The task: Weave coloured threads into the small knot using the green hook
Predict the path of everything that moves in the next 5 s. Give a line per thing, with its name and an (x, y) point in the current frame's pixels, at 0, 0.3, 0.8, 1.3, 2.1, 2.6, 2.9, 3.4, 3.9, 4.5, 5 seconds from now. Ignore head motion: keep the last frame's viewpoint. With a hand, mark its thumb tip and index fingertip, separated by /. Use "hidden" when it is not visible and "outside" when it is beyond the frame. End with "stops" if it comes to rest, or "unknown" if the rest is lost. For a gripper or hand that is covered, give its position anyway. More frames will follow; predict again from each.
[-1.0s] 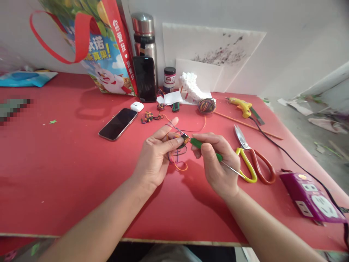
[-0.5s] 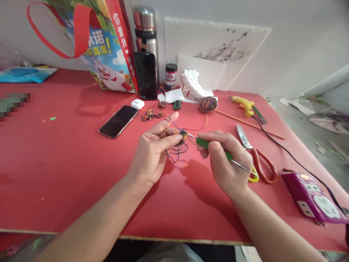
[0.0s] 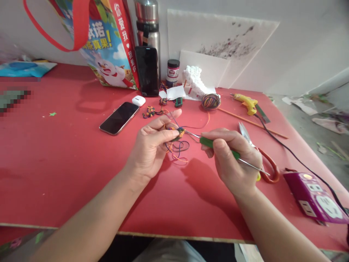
green-handled crochet hook: (220, 148) (224, 146) (219, 143) (217, 135) (213, 137) (213, 138) (209, 140) (211, 146) (212, 147) (226, 143) (228, 142)
small multicoloured thread knot: (179, 133) (179, 135) (186, 139) (195, 132) (189, 133) (191, 133) (189, 138) (189, 139) (192, 140) (200, 156) (200, 155)
left hand: (182, 132)/(181, 114) (180, 133)/(184, 116) (194, 138)/(192, 119) (194, 136)/(193, 120) (196, 140)/(188, 117) (193, 129)/(189, 117) (194, 132)/(188, 119) (194, 135)/(182, 113) (200, 136)/(189, 122) (202, 156)/(205, 133) (200, 155)/(202, 132)
right hand: (212, 141)/(203, 137) (219, 137)/(209, 137) (222, 131)/(207, 136) (226, 120)/(209, 126) (219, 121)/(204, 128) (218, 123)/(204, 129) (213, 125)/(199, 132) (207, 136)/(197, 135) (209, 141)/(200, 134) (233, 108)/(215, 145) (239, 107)/(217, 142)

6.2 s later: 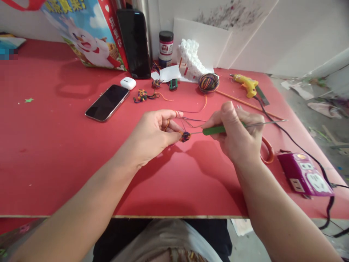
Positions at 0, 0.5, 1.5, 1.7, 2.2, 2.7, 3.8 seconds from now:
green-handled crochet hook: (225, 129) (213, 144) (195, 144) (195, 147) (206, 150) (229, 127) (210, 121)
small multicoloured thread knot: (185, 136) (182, 133) (181, 121) (181, 123) (181, 123) (186, 131) (185, 120)
left hand: (191, 135)/(186, 116) (184, 132)/(181, 115) (180, 119)/(178, 107) (181, 122)/(178, 100) (183, 123)/(184, 96) (189, 131)/(195, 101) (191, 125)/(186, 96)
right hand: (224, 98)/(207, 126) (202, 127)/(193, 141) (176, 141)/(177, 124) (180, 139)/(179, 125) (189, 140)/(183, 132) (235, 96)/(210, 123) (224, 95)/(196, 112)

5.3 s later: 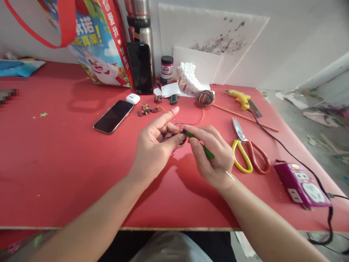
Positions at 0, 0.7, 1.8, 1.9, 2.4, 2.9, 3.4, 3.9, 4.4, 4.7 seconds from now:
green-handled crochet hook: (200, 145) (200, 156) (203, 151) (206, 151) (216, 149) (227, 148) (224, 142) (218, 140) (208, 134) (208, 138)
small multicoloured thread knot: (182, 137) (182, 142) (176, 135) (177, 135) (176, 134) (176, 137) (178, 143) (184, 140) (185, 134) (184, 135)
left hand: (194, 136)/(183, 109) (195, 140)/(187, 111) (191, 133)/(182, 108) (191, 133)/(182, 108) (186, 133)/(181, 108) (188, 136)/(185, 115) (187, 142)/(191, 116) (196, 142)/(190, 114) (193, 132)/(186, 113) (192, 134)/(184, 113)
right hand: (190, 143)/(182, 128) (188, 147)/(179, 138) (193, 151)/(181, 133) (195, 150)/(182, 133) (201, 145)/(188, 136) (209, 144)/(197, 138) (214, 139)/(208, 138) (212, 131)/(203, 132) (205, 126)/(194, 126) (203, 132)/(192, 126)

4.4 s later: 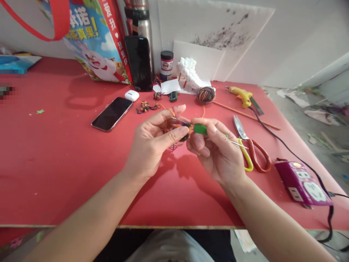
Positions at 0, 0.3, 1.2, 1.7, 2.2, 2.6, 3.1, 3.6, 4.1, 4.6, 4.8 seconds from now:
green-handled crochet hook: (208, 132) (209, 136) (211, 140) (211, 144) (211, 145) (210, 145) (212, 146) (203, 142) (216, 134) (225, 134) (224, 134)
small multicoloured thread knot: (184, 132) (184, 132) (181, 131) (182, 133) (183, 133) (182, 134) (184, 128) (184, 128) (186, 138) stops
left hand: (193, 130)/(186, 109) (192, 132)/(183, 109) (188, 129)/(179, 106) (189, 132)/(182, 107) (188, 128)/(181, 106) (186, 127)/(183, 103) (189, 129)/(184, 104) (191, 130)/(183, 110) (189, 136)/(192, 115) (186, 139)/(196, 119) (185, 138)/(194, 119)
right hand: (206, 124)/(194, 124) (204, 130)/(192, 124) (202, 135)/(192, 130) (200, 140)/(189, 132) (199, 142)/(189, 131) (197, 142)/(189, 133) (202, 141)/(190, 131) (195, 143)/(193, 119) (213, 117)/(201, 130) (223, 116)/(209, 133) (223, 114)/(210, 132)

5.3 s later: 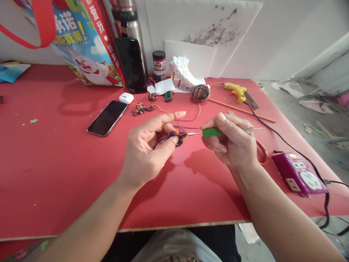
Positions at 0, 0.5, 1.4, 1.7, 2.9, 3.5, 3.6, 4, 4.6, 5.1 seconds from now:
green-handled crochet hook: (219, 132) (219, 132) (210, 135) (205, 141) (211, 137) (223, 138) (223, 138) (227, 138) (219, 132) (209, 117)
small multicoloured thread knot: (179, 138) (178, 137) (179, 136) (181, 138) (186, 149) (192, 155) (192, 155) (191, 156) (183, 143) (171, 113)
left hand: (179, 137)/(185, 118) (182, 138)/(185, 115) (186, 137)/(182, 111) (187, 137)/(184, 112) (190, 151)/(193, 120) (192, 154)/(199, 122) (194, 155)/(200, 123) (195, 155)/(203, 130) (187, 144)/(190, 120) (173, 115)/(178, 92)
right hand: (216, 112)/(207, 130) (215, 113)/(207, 130) (207, 125)/(194, 128) (189, 141)/(180, 131) (205, 122)/(195, 139) (213, 126)/(204, 142) (213, 126)/(204, 143) (216, 125)/(210, 144) (209, 120)/(203, 132) (196, 101)/(186, 121)

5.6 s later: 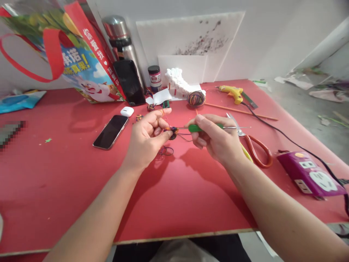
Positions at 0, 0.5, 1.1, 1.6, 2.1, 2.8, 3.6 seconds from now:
green-handled crochet hook: (206, 127) (203, 131) (194, 142) (197, 137) (193, 148) (196, 154) (194, 154)
left hand: (176, 132)/(172, 111) (174, 136)/(173, 116) (168, 138)/(173, 120) (174, 133)/(165, 119) (179, 136)/(171, 116) (181, 134)/(171, 114) (183, 136)/(171, 112)
right hand: (194, 114)/(190, 129) (190, 120)/(189, 135) (182, 134)/(184, 148) (188, 125)/(182, 139) (179, 142)/(171, 134) (182, 142)/(174, 138) (179, 139)/(174, 138)

